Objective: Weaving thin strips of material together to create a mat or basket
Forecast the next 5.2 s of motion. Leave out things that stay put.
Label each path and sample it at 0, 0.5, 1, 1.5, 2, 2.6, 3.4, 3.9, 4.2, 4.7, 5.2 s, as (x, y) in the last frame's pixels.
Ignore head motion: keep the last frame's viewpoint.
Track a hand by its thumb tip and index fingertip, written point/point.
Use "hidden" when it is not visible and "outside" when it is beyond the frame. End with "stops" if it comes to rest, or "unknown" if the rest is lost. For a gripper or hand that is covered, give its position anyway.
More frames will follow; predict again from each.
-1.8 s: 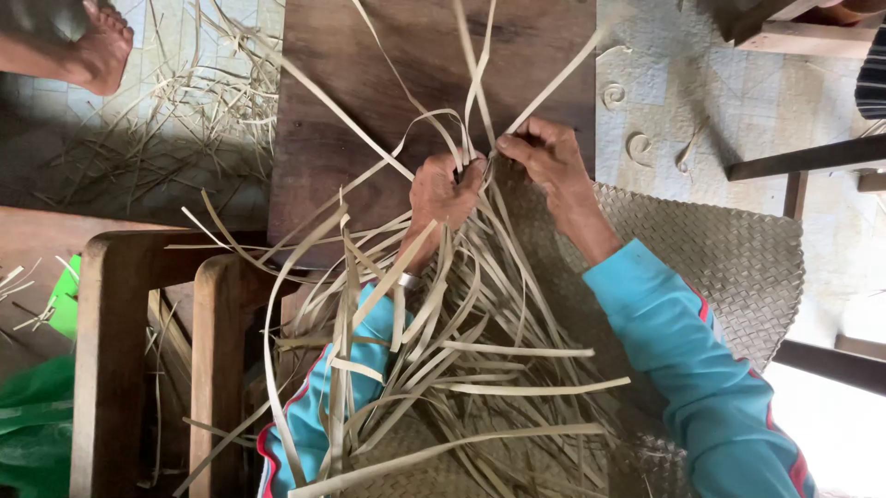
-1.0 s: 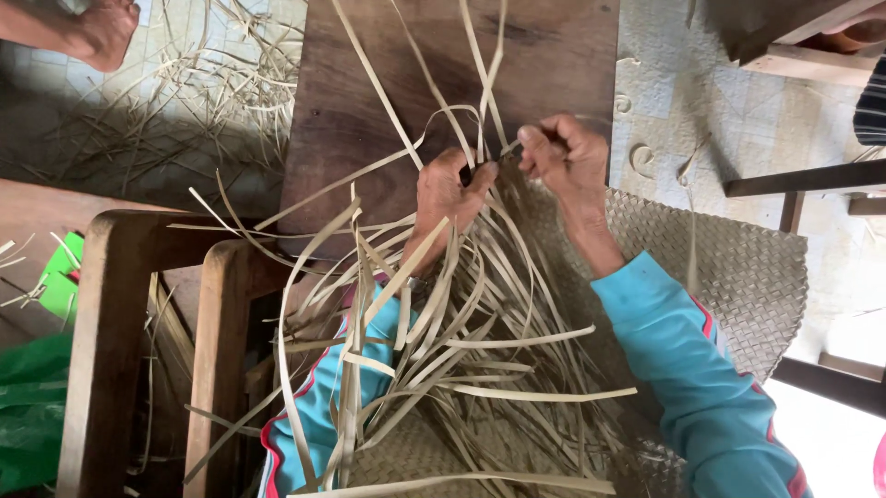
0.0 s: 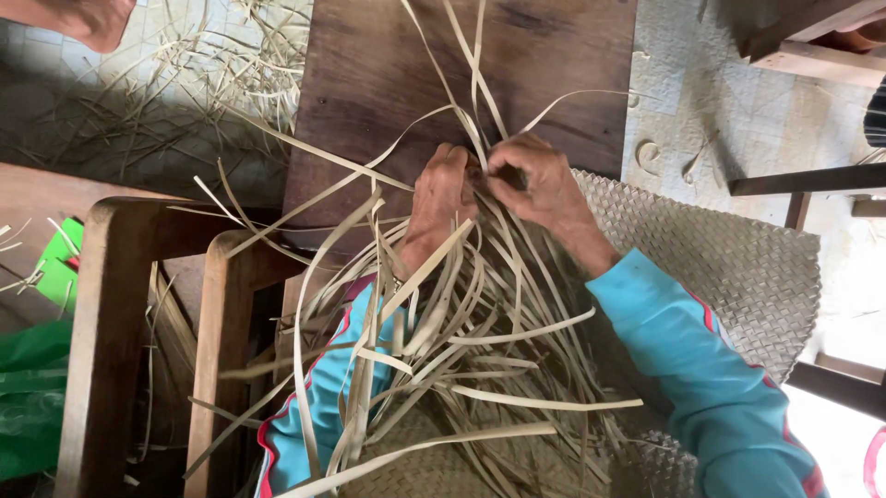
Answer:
left hand: (464, 179)/(466, 176) (478, 172)/(477, 175) (476, 169)/(476, 170) (479, 173)/(478, 166) (484, 177)/(481, 166) (483, 169)/(480, 165) (491, 165)/(487, 163) (494, 178)/(490, 165) (495, 171)/(492, 162) (503, 163)/(495, 161) (506, 160)/(496, 153)
right hand: (491, 179)/(489, 175) (514, 183)/(517, 185) (498, 186)/(496, 194) (493, 155)/(490, 163) (495, 156)/(494, 142) (508, 177)/(503, 172) (502, 180)/(520, 185) (517, 156)/(506, 147) (521, 154)/(528, 149) (521, 171)/(545, 170) (523, 189)/(545, 188)

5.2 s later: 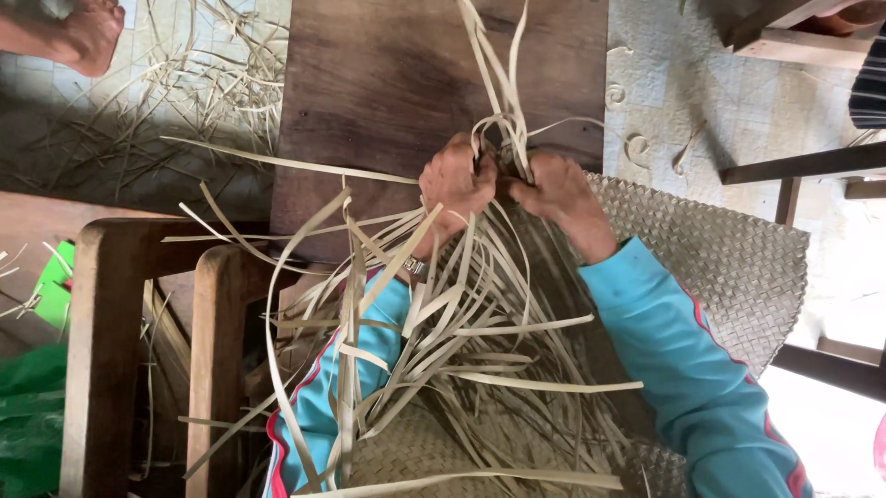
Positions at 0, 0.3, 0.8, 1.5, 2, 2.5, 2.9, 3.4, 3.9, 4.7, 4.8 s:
left hand: (488, 161)/(477, 154) (487, 169)/(478, 159) (499, 157)/(487, 159) (496, 155)/(487, 158) (500, 147)/(492, 148) (497, 147)/(494, 148) (498, 152)/(494, 160) (511, 143)/(499, 152) (519, 150)/(512, 150) (512, 124)/(504, 125) (510, 119)/(503, 121)
right hand: (506, 188)/(529, 186) (503, 150)/(503, 152) (534, 144)/(539, 116) (571, 128)/(577, 135) (541, 169)/(568, 170) (538, 169)/(555, 182) (532, 192)/(548, 201) (575, 136)/(663, 63) (530, 129)/(542, 137) (529, 201)/(522, 179) (528, 210)/(522, 185)

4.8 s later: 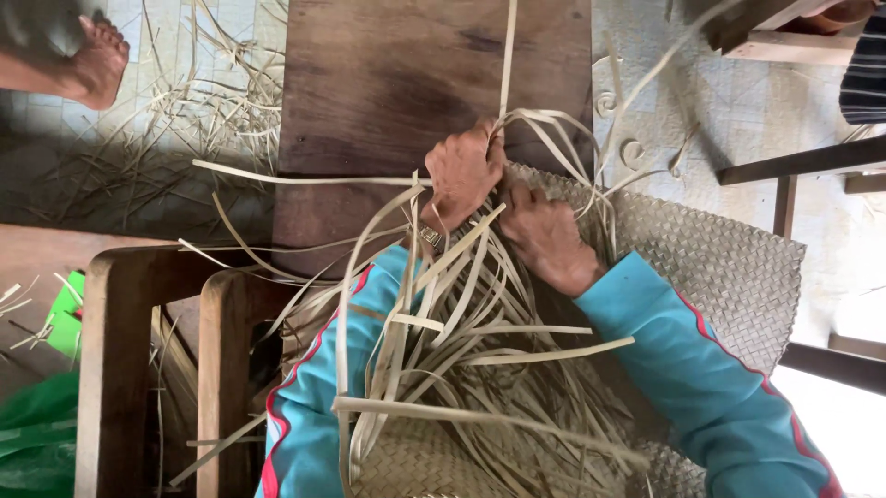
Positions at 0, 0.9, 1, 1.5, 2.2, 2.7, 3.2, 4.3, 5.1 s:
left hand: (497, 141)/(491, 142) (487, 90)/(454, 103) (472, 146)/(469, 161) (476, 180)/(466, 182) (476, 190)/(494, 163) (476, 185)/(497, 165) (474, 189)/(495, 166) (467, 188)/(469, 183) (464, 194)/(471, 189)
right hand: (520, 226)/(513, 202) (528, 222)/(512, 189) (521, 209)/(510, 187) (504, 207)/(497, 182) (512, 187)/(520, 181) (514, 189)/(518, 181) (513, 172)/(519, 157) (480, 184)/(487, 174) (476, 192)/(486, 177)

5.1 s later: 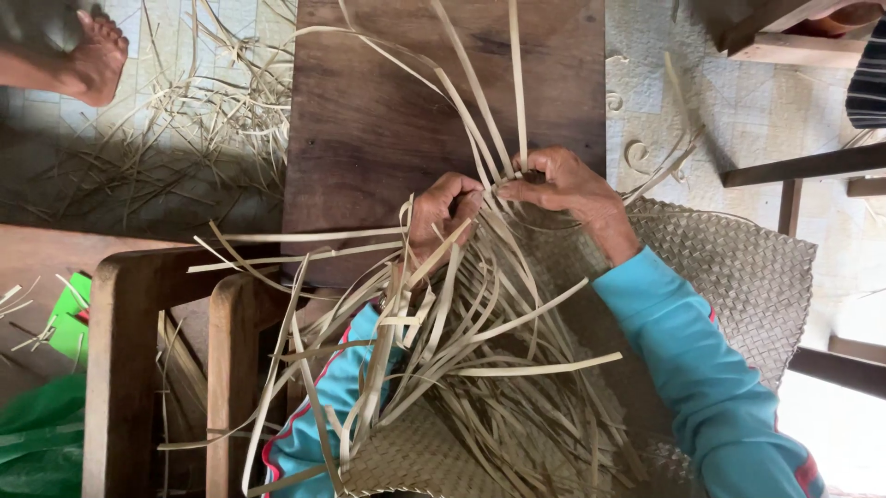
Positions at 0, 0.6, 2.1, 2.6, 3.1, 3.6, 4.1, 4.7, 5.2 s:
left hand: (477, 196)/(483, 191) (470, 193)/(472, 193) (513, 174)/(504, 179) (523, 158)/(517, 150) (539, 157)/(527, 149) (534, 155)/(526, 151) (512, 154)/(478, 138) (507, 151)/(504, 144) (510, 146)/(507, 144)
right hand: (490, 194)/(499, 179) (480, 190)/(485, 177) (508, 179)/(518, 171) (522, 185)/(534, 172) (527, 186)/(535, 180) (538, 174)/(541, 167) (533, 174)/(537, 185) stops

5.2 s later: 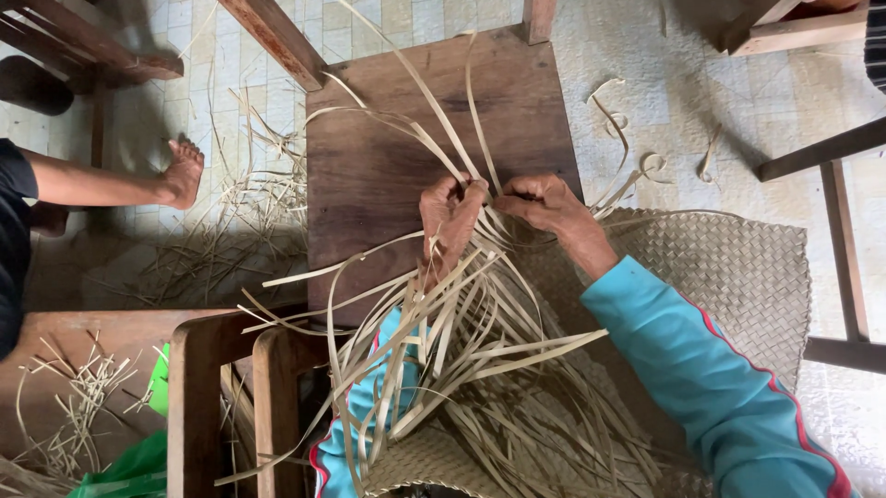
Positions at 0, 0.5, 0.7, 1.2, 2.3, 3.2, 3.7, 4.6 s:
left hand: (480, 182)/(479, 181) (480, 178)/(482, 184) (486, 173)/(491, 183) (487, 192)/(486, 185) (492, 173)/(497, 177) (299, 131)/(310, 130) (493, 191)/(480, 191) (493, 190)/(490, 187)
right hand: (495, 201)/(500, 208) (484, 202)/(488, 194) (488, 192)/(496, 180) (499, 194)/(499, 191) (497, 203)/(504, 208) (495, 200)/(509, 209) (498, 205)/(500, 199) (503, 197)/(500, 193)

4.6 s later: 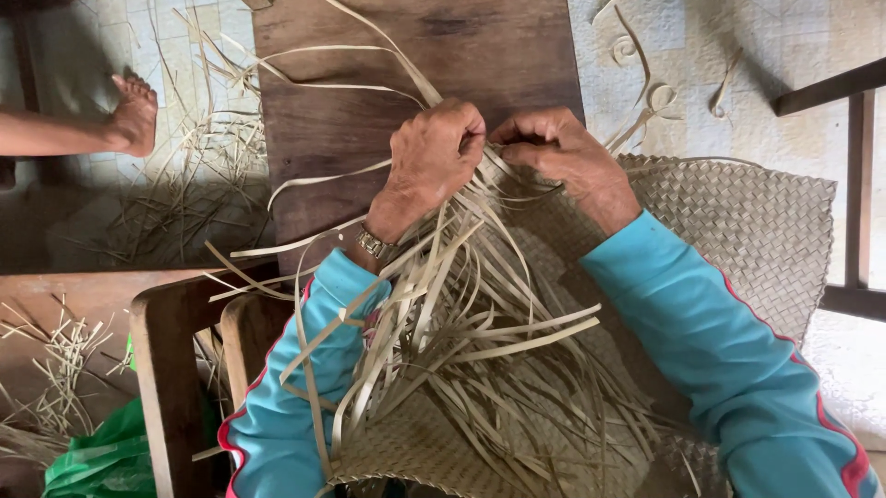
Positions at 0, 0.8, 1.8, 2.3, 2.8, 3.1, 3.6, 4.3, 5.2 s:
left hand: (479, 140)/(476, 136) (477, 137)/(477, 132) (460, 167)/(474, 158) (482, 147)/(466, 169) (468, 145)/(461, 161) (474, 146)/(474, 138) (470, 146)/(461, 153) (472, 148)/(471, 151) (449, 163)/(446, 164)
right hand: (491, 152)/(487, 146) (490, 142)/(521, 153) (481, 141)/(488, 148) (478, 137)/(483, 151) (505, 128)/(520, 133) (496, 160)/(496, 148) (477, 148)/(485, 164) (485, 104)/(492, 117) (481, 140)/(477, 145)

